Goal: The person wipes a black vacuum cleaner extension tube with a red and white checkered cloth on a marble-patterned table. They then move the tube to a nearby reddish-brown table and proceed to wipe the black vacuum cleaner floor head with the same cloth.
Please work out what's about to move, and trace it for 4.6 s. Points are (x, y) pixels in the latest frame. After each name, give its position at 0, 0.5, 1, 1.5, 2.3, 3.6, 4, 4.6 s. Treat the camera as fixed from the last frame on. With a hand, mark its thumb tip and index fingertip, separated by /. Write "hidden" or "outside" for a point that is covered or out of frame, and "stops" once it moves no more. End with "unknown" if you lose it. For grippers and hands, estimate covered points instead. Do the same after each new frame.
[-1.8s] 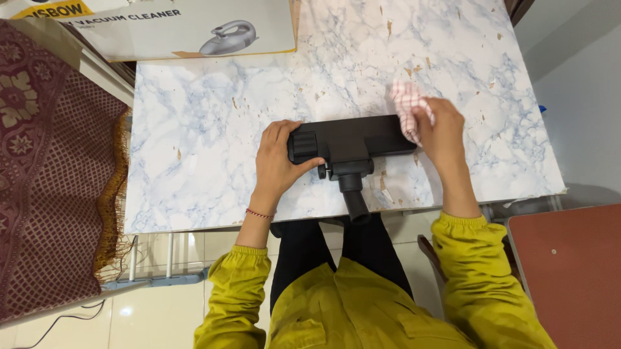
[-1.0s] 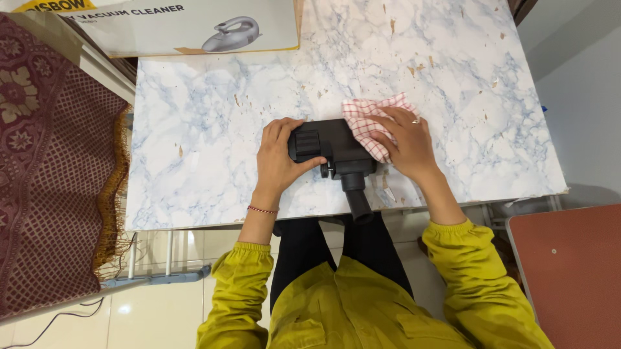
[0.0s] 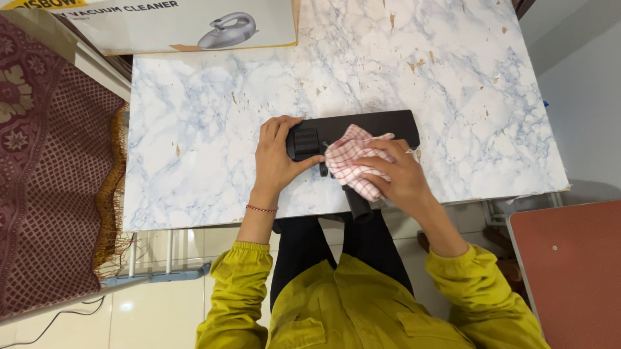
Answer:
red and white checkered cloth: (356, 160) (369, 167) (365, 194) (365, 165) (398, 104) (344, 123) (356, 115) (324, 139)
left hand: (324, 158)/(300, 120) (325, 157)/(300, 120) (326, 157)/(300, 118) (321, 155)/(300, 117) (323, 157)/(299, 119) (324, 157)/(299, 120) (318, 154)/(297, 121) (287, 131)/(295, 119)
right hand: (363, 178)/(359, 162) (378, 180)/(372, 158) (370, 199)/(368, 185) (376, 178)/(374, 161) (408, 115)/(404, 96) (363, 125)/(347, 109) (366, 121)/(351, 108) (328, 148)/(320, 150)

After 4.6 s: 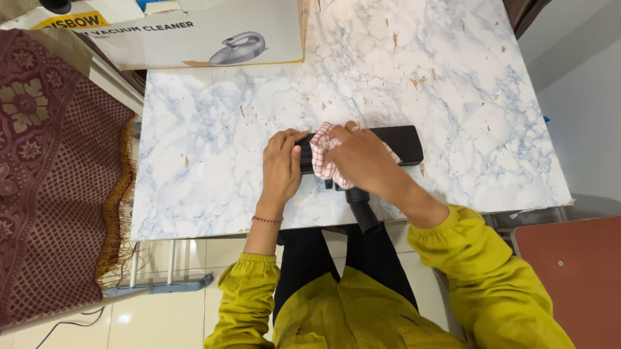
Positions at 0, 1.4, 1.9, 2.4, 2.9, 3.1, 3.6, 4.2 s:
red and white checkered cloth: (333, 153) (326, 170) (311, 140) (361, 132) (363, 137) (374, 133) (380, 131) (422, 130)
left hand: (297, 145)/(305, 134) (284, 137)/(295, 129) (288, 137)/(293, 126) (282, 137)/(289, 125) (283, 138)/(291, 127) stops
right hand: (336, 162)/(328, 164) (330, 181)/(324, 169) (321, 151)/(303, 132) (379, 140)/(367, 132) (355, 155)/(352, 131) (377, 146)/(370, 124) (383, 141)/(382, 120) (425, 140)/(425, 121)

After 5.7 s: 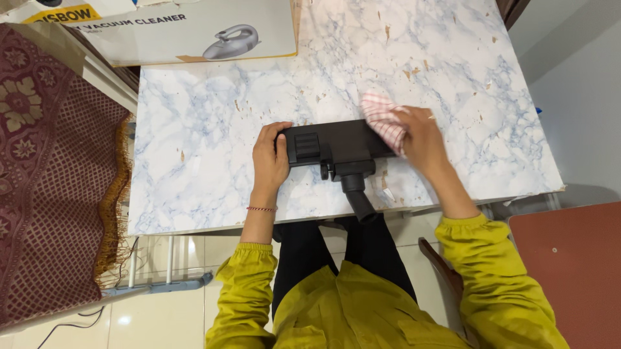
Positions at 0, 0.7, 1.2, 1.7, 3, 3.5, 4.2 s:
red and white checkered cloth: (385, 122) (350, 142) (355, 141) (342, 147) (310, 142) (257, 141) (272, 174)
left hand: (279, 134)/(289, 124) (288, 132)/(283, 117) (386, 138)/(373, 114) (344, 145)/(335, 120) (339, 156)/(336, 126) (280, 152)/(272, 128) (300, 192)/(291, 159)
right hand: (409, 130)/(393, 111) (372, 125)/(368, 105) (395, 121)/(387, 114) (390, 120)/(384, 121) stops

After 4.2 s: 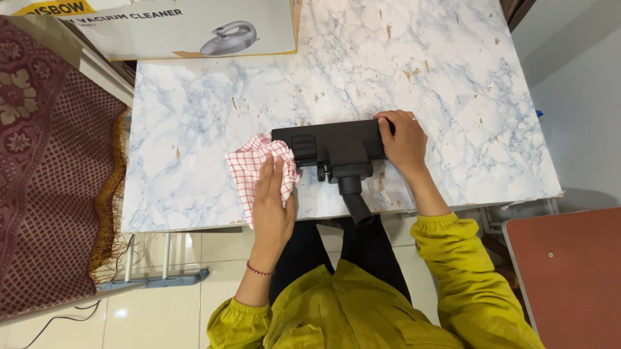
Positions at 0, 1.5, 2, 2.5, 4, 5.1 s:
red and white checkered cloth: (260, 174) (343, 168) (357, 182) (332, 194) (291, 144) (293, 131)
left hand: (289, 192)/(279, 159) (363, 211)/(375, 176) (363, 222)/(378, 198) (322, 224)/(329, 209) (277, 157)/(277, 127) (299, 153)/(301, 127)

